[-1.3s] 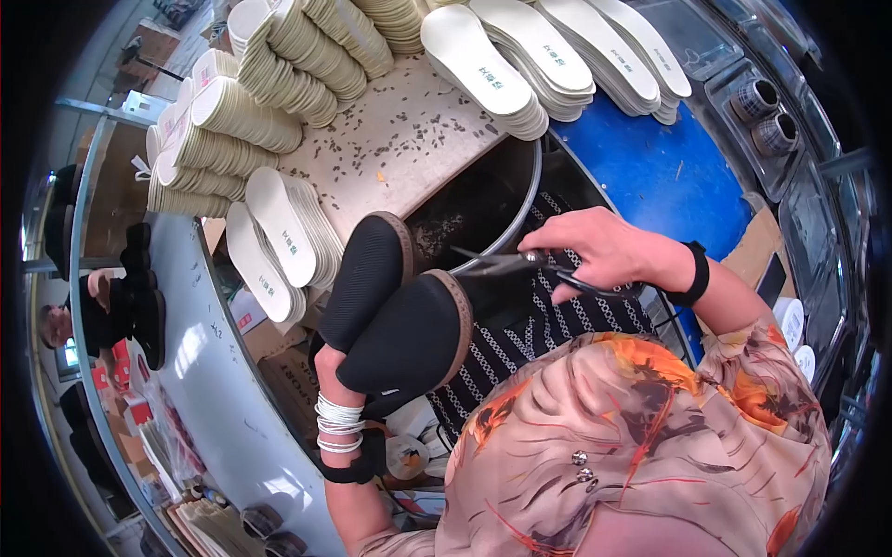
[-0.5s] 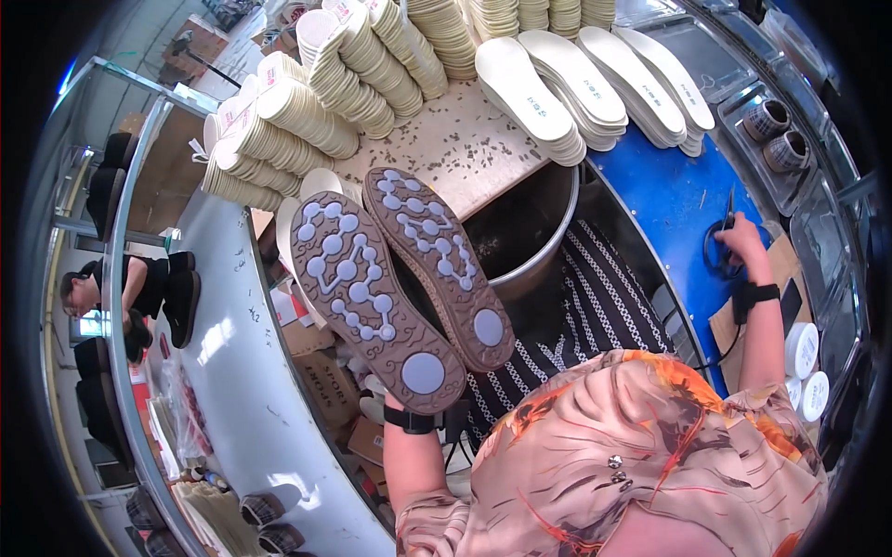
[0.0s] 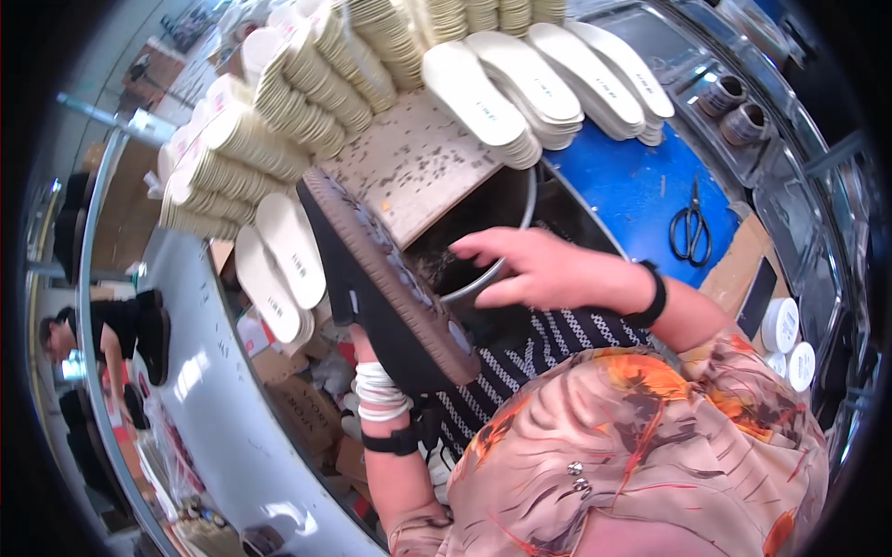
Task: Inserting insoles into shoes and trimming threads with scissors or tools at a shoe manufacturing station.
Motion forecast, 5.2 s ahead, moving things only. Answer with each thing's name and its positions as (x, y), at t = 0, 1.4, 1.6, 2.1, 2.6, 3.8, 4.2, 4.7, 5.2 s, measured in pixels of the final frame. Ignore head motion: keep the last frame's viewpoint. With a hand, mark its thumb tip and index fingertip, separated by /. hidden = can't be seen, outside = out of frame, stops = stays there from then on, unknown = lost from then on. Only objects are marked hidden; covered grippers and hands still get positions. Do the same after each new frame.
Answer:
pair of black slip-on shoes: (386, 285) (423, 269) (423, 269) (423, 269) (423, 269) (415, 257) (400, 241) (401, 279) (216, 423)
white insole with green print: (290, 248) (317, 154) (357, 273) (397, 266) (382, 355) (398, 314) hidden hidden hidden
white insole with green print: (585, 72) (554, 34) (456, 152) (383, 255) (514, 311) (468, 297) (473, 301) (453, 334) hidden
left hand: (382, 300)/(386, 290) (321, 222)/(312, 191) (375, 365)/(365, 339) (412, 291)/(363, 273) (394, 345)/(403, 362) (405, 296)/(383, 279) (391, 296)/(385, 303) (398, 302)/(389, 311) (195, 448)/(200, 452)
right hand: (482, 302)/(461, 245) (595, 57)/(581, 52) (542, 219)/(525, 210) (449, 275)/(438, 238) (496, 292)/(508, 310) (468, 272)/(465, 267) (469, 279)/(459, 273) (534, 231)/(533, 226) (436, 283)/(433, 274)

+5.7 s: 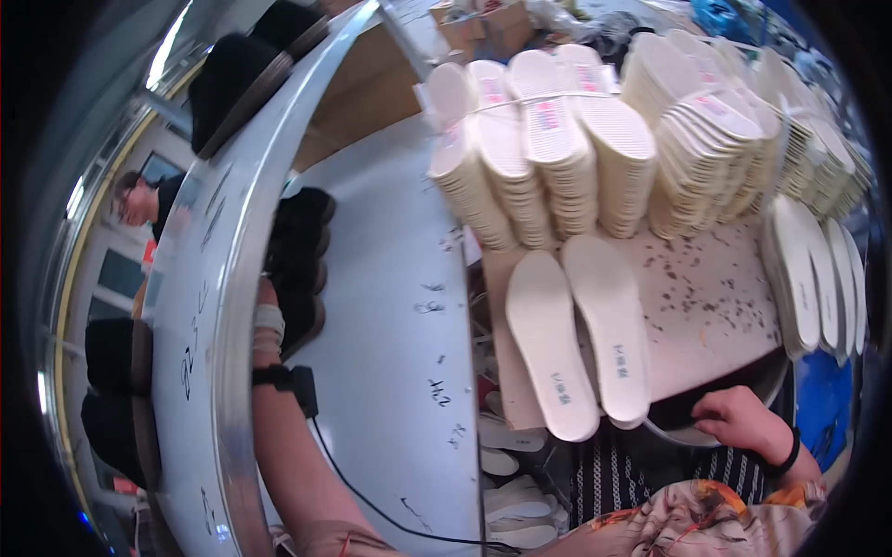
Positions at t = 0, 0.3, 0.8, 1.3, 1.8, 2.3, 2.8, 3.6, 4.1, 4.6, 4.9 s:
black-handled scissors: (829, 418) (829, 418) (829, 418) (829, 418) (829, 418) (823, 421) (842, 411) (774, 445) (750, 450) (749, 451) (743, 448)
pair of black slip-on shoes: (290, 299) (290, 304) (291, 313) (292, 325) stops
pair of plaid slip-on shoes: hidden hidden hidden hidden (781, 413) (765, 390) (751, 442) (692, 459) (658, 453) (666, 454) (664, 444)
left hand: (255, 283)/(250, 280) (543, 410)/(551, 369) (711, 440)/(713, 417) (776, 421)/(778, 397) (672, 384)/(646, 364) (718, 373)/(690, 373) (678, 446)/(678, 434) (635, 480)/(643, 460) (638, 464)/(641, 438) (645, 488)/(659, 464) (634, 476)/(655, 453)
right hand: (700, 430)/(698, 416) (800, 386)/(793, 369) (849, 224)/(849, 223) unknown

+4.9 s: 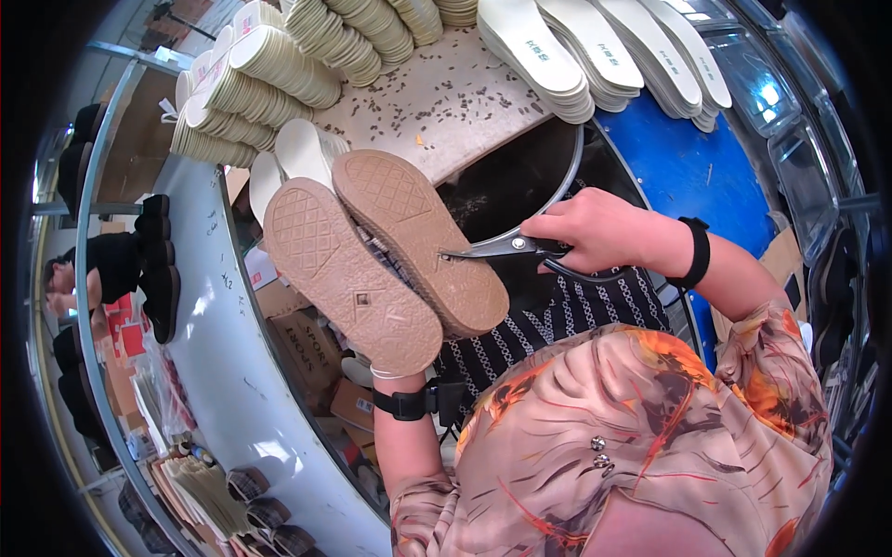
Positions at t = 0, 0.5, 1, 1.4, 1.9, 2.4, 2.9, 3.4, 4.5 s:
black-handled scissors: (521, 245) (498, 245) (729, 208) (720, 230) (720, 230) (720, 230) (720, 230) (720, 230) hidden
pair of plaid slip-on shoes: (386, 259) (415, 241) (439, 183) (446, 184) (446, 184) (446, 184) (446, 184) (446, 184) (417, 186)
cream insole with white top: hidden hidden outside outside outside outside outside (362, 54) (432, 274)
cream insole with white top: hidden hidden hidden hidden hidden hidden hidden outside (443, 206)
left hand: (385, 302)/(408, 276) (389, 275)/(418, 253) (439, 211)/(420, 207) (518, 18)/(512, 14) outside outside outside (246, 78)/(247, 77) (443, 204)/(427, 199)
right hand: (551, 261)/(535, 237) (529, 263)/(507, 229) (719, 209)/(731, 211) (672, 38)/(659, 24) outside outside unknown

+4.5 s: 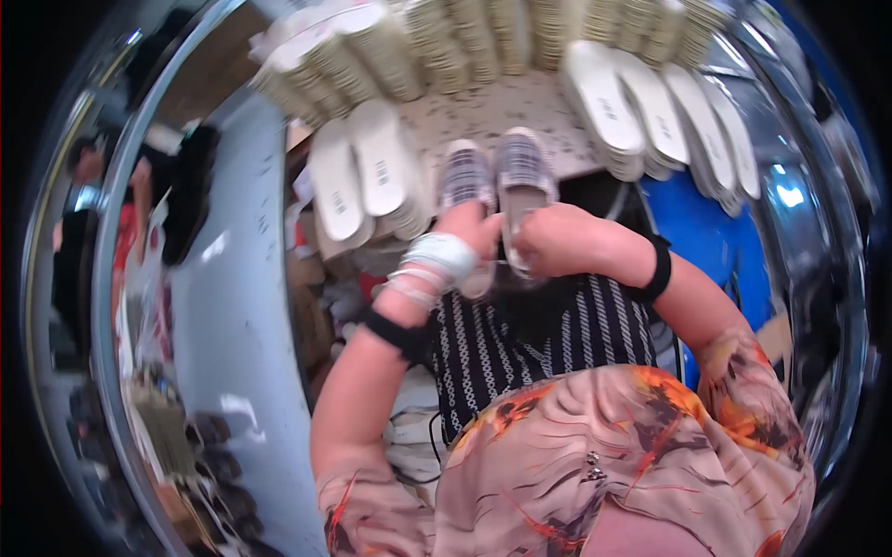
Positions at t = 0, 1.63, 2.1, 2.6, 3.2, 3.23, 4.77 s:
pair of plaid slip-on shoes: (495, 195) hidden (192, 519) hidden hidden hidden hidden
pair of black slip-on shoes: hidden (92, 263) (92, 263) (71, 250) (130, 86) (136, 76) hidden
left hand: (505, 220)/(488, 212) (223, 503)/(225, 492) (48, 260)/(48, 259) (65, 202)/(58, 226) (130, 80)/(125, 87) (133, 66)/(130, 75) outside
right hand: (540, 268)/(534, 257) (460, 361)/(451, 344) (563, 278)/(566, 268) (574, 290)/(582, 290) (603, 299)/(613, 305) (606, 298)/(616, 304) (601, 115)/(587, 122)

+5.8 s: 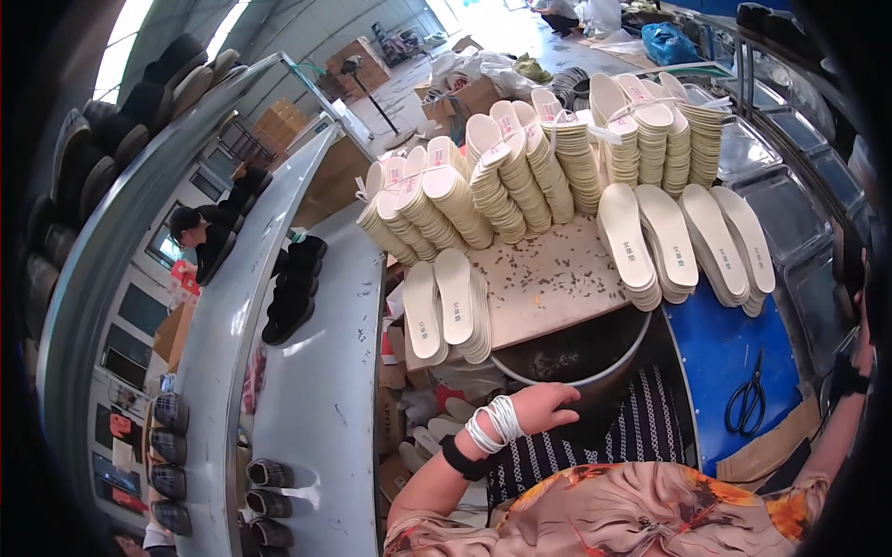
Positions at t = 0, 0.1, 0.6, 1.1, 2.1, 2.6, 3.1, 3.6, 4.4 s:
black-handled scissors: (747, 400) (747, 400) (747, 400) (752, 400) (663, 380) (598, 373) (610, 397) (615, 401) (750, 394)
pair of black slip-on shoes: (850, 272) (838, 269) (544, 341) (536, 356) (542, 365) (509, 416) (505, 399) (508, 389) (481, 362)
left hand: (574, 417)/(576, 396) (592, 404)/(595, 379) (537, 369)/(526, 350) (528, 354)/(532, 364) (508, 392)/(507, 396) (475, 429)/(485, 409) (471, 418)/(478, 404) (465, 404)/(470, 393) (482, 391)/(482, 386)
right hand: (851, 251)/(849, 263) (858, 268)/(854, 287) (563, 406)/(566, 397) (745, 390)/(764, 375) (652, 392)/(644, 379) (605, 402)/(603, 365) (611, 429)/(613, 395) (619, 430)/(624, 403) (754, 386)/(767, 382)

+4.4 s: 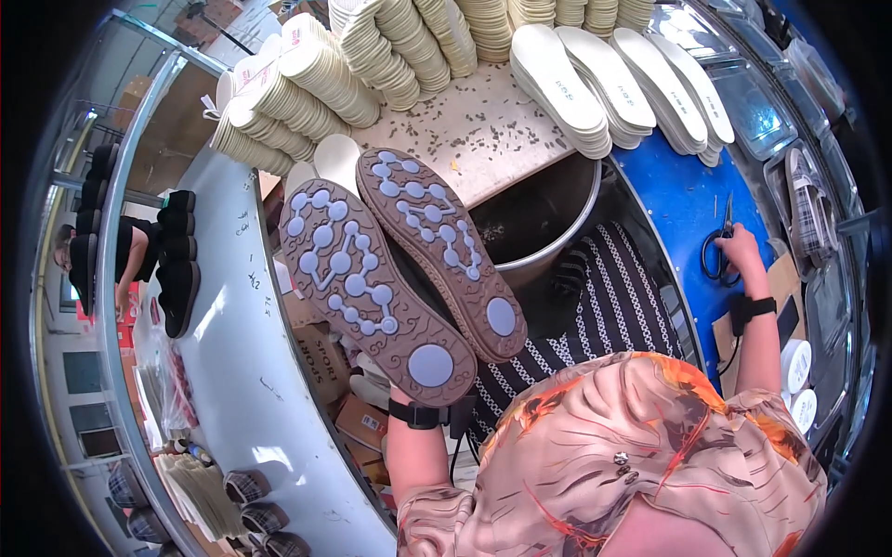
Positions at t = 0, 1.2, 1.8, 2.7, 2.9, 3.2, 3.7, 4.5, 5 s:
pair of black slip-on shoes: (401, 272) (462, 262) (462, 262) (462, 262) (462, 262) (462, 262) (478, 225) (480, 233) (289, 334)
white insole with green print: (659, 84) (656, 70) outside (439, 254) (403, 326) (453, 330) (466, 315) (482, 295) hidden
white insole with green print: (695, 86) (702, 83) (739, 59) (488, 199) (585, 249) (568, 263) (526, 269) (527, 248) hidden
left hand: (416, 306)/(413, 299) (695, 155)/(686, 118) outside (464, 264)/(422, 231) (422, 332)/(425, 329) (466, 296)/(466, 311) (465, 248)/(463, 252) (502, 253)/(479, 247) (310, 366)/(310, 369)
right hand: (721, 234)/(733, 230) (718, 149)/(720, 123) (773, 110)/(766, 101) (540, 242)/(535, 199) (608, 277)/(599, 267) (549, 254)/(558, 266) (508, 231)/(511, 232) (546, 266)/(546, 255) (592, 214)/(591, 210)

